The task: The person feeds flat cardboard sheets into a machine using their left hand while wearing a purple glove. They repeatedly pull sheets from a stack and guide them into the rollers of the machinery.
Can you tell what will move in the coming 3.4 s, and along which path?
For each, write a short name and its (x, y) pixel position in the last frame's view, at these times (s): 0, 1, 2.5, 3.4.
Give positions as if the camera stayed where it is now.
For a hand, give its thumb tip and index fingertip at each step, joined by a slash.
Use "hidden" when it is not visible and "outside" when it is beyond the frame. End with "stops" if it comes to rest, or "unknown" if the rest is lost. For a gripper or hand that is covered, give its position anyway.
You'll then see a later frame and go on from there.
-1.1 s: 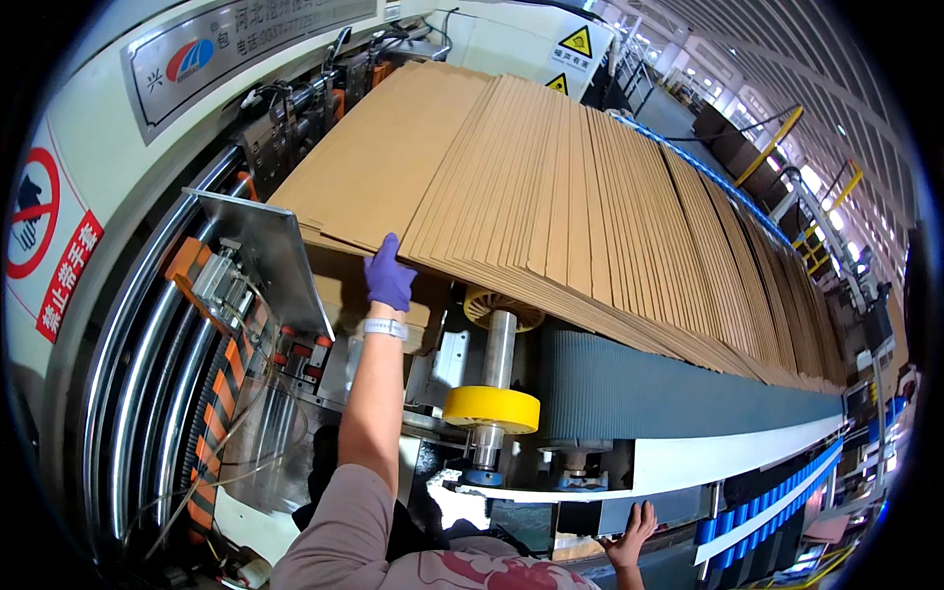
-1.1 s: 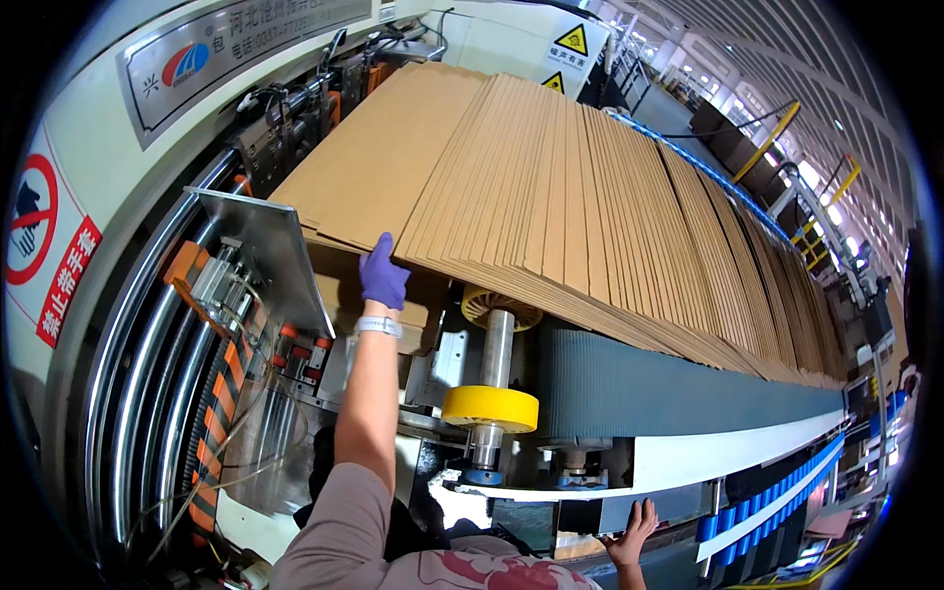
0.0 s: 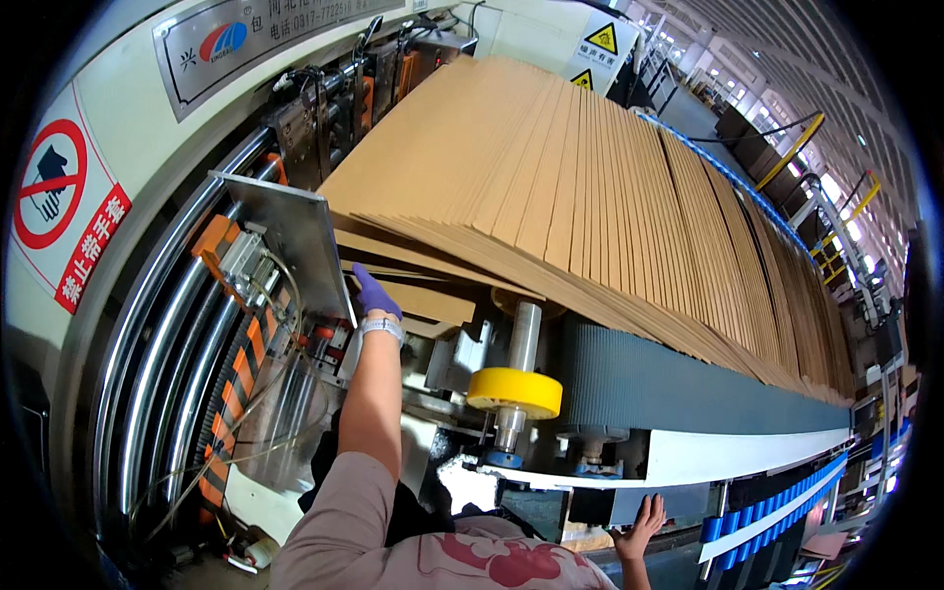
bunch of flat brown cardboard sheets: (406, 280) (394, 288) (390, 251) (387, 260)
left hand: (353, 264)/(369, 271) (386, 302)/(411, 309) (394, 256)/(402, 250) (396, 253)/(411, 254)

